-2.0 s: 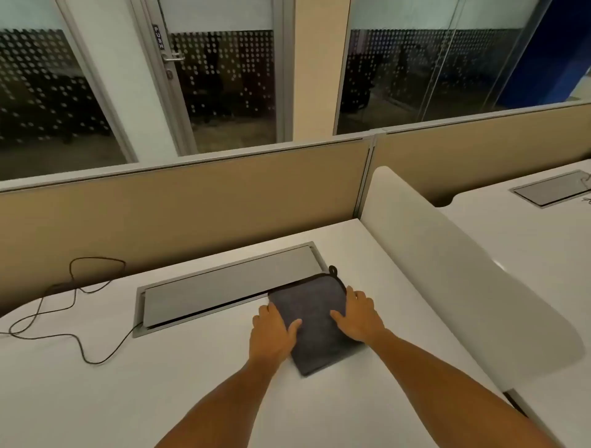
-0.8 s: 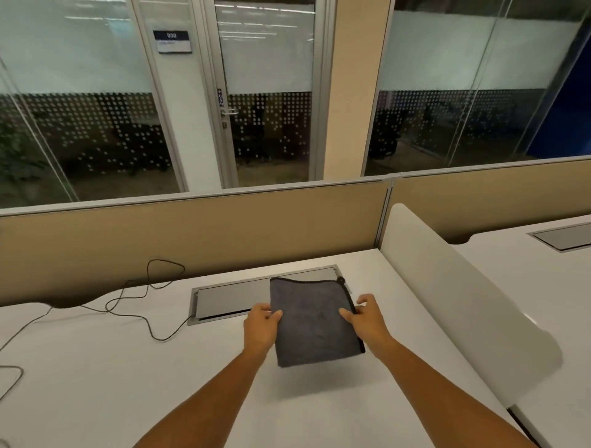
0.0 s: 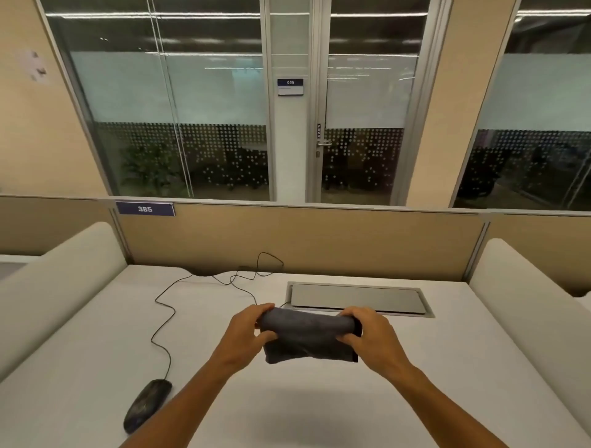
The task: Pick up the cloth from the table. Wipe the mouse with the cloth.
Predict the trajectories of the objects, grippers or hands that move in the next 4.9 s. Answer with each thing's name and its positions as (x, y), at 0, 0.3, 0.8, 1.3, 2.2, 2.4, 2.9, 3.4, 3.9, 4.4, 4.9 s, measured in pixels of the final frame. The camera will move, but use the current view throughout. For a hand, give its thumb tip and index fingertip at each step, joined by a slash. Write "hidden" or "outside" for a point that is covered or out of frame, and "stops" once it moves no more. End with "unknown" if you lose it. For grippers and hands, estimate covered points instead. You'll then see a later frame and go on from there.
dark grey cloth: (309, 334) (268, 346) (268, 408) outside (188, 424) (185, 402) (171, 397) (171, 410) (165, 425) (156, 418) (161, 385)
left hand: (275, 331)/(269, 305) (236, 328)/(234, 318) (249, 348)/(253, 348) (246, 410)/(240, 394) (152, 430)/(118, 423) (154, 420)/(127, 415) (153, 416)/(133, 410) (153, 416)/(135, 411) (153, 422)/(133, 413) (155, 421)/(132, 414) (153, 416)/(125, 408)
right hand: (338, 329)/(340, 316) (299, 340)/(305, 327) (292, 389)/(280, 380) (240, 440)/(237, 443) (192, 392)/(204, 366) (188, 380)/(199, 350) (173, 390)/(170, 358) (166, 404)/(167, 371) (159, 422)/(155, 388) (168, 404)/(153, 387) (157, 371)/(150, 359)

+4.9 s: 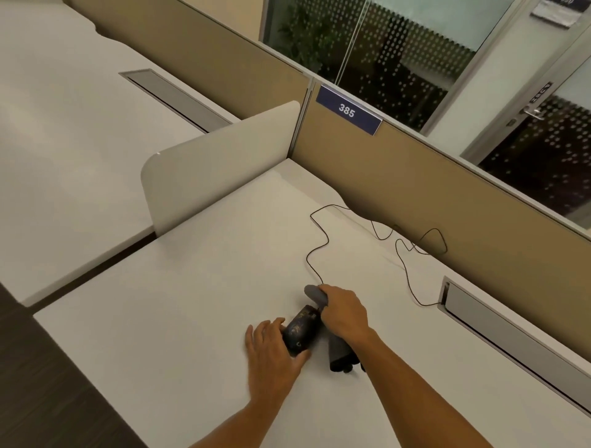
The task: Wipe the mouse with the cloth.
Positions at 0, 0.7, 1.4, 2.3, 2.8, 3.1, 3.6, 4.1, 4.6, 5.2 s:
dark grey cloth: (336, 336) (323, 338) (320, 346) (368, 363) (331, 341) (328, 345) (322, 358) (325, 385) (325, 353) (316, 340)
black wired mouse: (302, 329) (299, 332) hidden (305, 330) (304, 330) (303, 330) (301, 334) (305, 327) (300, 333) (296, 340)
left hand: (310, 351)/(283, 322) (310, 345)/(267, 309) (305, 346)/(269, 310) (310, 349)/(275, 311) (312, 347)/(275, 311) (311, 349)/(275, 312) (309, 351)/(273, 315) (298, 347)/(273, 312) (312, 345)/(269, 309) (305, 346)/(265, 314)
right hand: (326, 311)/(318, 291) (315, 330)/(299, 307) (310, 341)/(291, 330) (368, 331)/(350, 317) (330, 309)/(328, 301) (327, 310)/(322, 306) (320, 332)/(310, 310) (316, 350)/(304, 337) (320, 322)/(313, 293) (299, 340)/(286, 302)

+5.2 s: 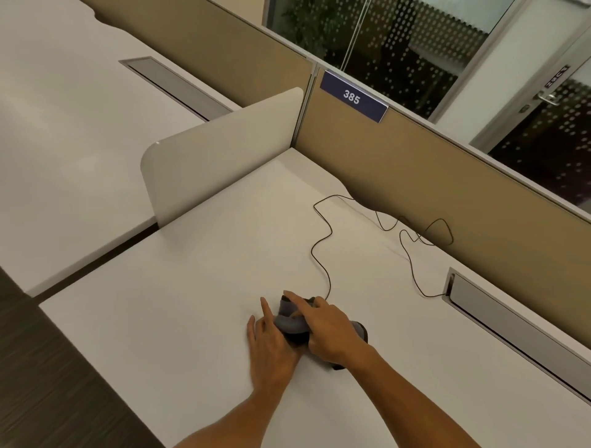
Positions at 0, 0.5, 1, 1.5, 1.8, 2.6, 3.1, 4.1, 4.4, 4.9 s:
dark grey cloth: (319, 331) (349, 357) (346, 335) (326, 340) (323, 350) (329, 333) (346, 337) (323, 334) (327, 342) (352, 359)
black wired mouse: (298, 331) (306, 320) stops
left hand: (308, 336)/(268, 305) (314, 341)/(266, 297) (316, 337)/(271, 295) (314, 337)/(271, 298) (314, 338)/(271, 298) (312, 341)/(272, 299) (313, 339)/(274, 297) (311, 340)/(280, 298) (311, 341)/(283, 299) (310, 342)/(283, 304)
right hand: (301, 331)/(288, 293) (341, 337)/(320, 305) (353, 308)/(350, 300) (328, 308)/(329, 293) (322, 316)/(322, 300) (315, 305)/(320, 288) (341, 314)/(327, 298) (321, 314)/(307, 292) (330, 322)/(316, 302) (355, 332)/(342, 315)

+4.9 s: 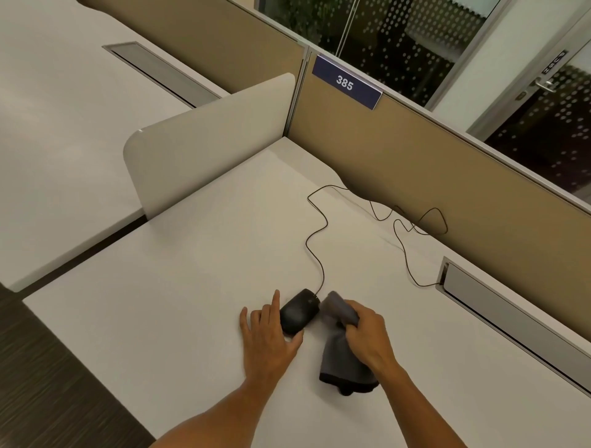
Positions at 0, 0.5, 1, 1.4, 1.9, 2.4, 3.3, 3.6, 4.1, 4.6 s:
dark grey cloth: (344, 349) (323, 323) (319, 326) (342, 333) (333, 326) (314, 341) (316, 322) (313, 315) (327, 311) (351, 325)
left hand: (303, 333)/(275, 296) (305, 331)/(280, 313) stops
right hand: (348, 322)/(335, 306) (325, 298)/(316, 280) (325, 316)/(307, 296) (339, 317)/(318, 301) (333, 301)/(324, 279) (304, 333)/(297, 305) (304, 346)/(292, 321) (304, 342)/(285, 328) (319, 335)/(305, 331) (345, 310)/(332, 292)

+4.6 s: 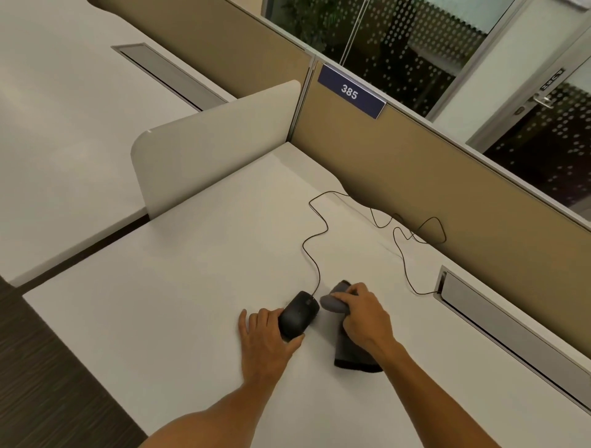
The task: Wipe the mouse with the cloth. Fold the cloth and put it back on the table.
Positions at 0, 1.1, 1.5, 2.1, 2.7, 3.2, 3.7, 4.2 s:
dark grey cloth: (350, 331) (316, 395) (358, 425) outside outside outside outside outside
black wired mouse: (298, 315) (292, 309) (290, 310) (289, 307) (289, 307) (289, 307) (289, 307) hidden
left hand: (303, 339)/(281, 319) (297, 334)/(275, 312) (302, 337)/(270, 310) (371, 390)/(374, 409) outside outside outside outside
right hand: (344, 315)/(331, 297) (315, 355)/(317, 345) (367, 400)/(363, 390) (426, 443)/(416, 424) outside outside outside outside

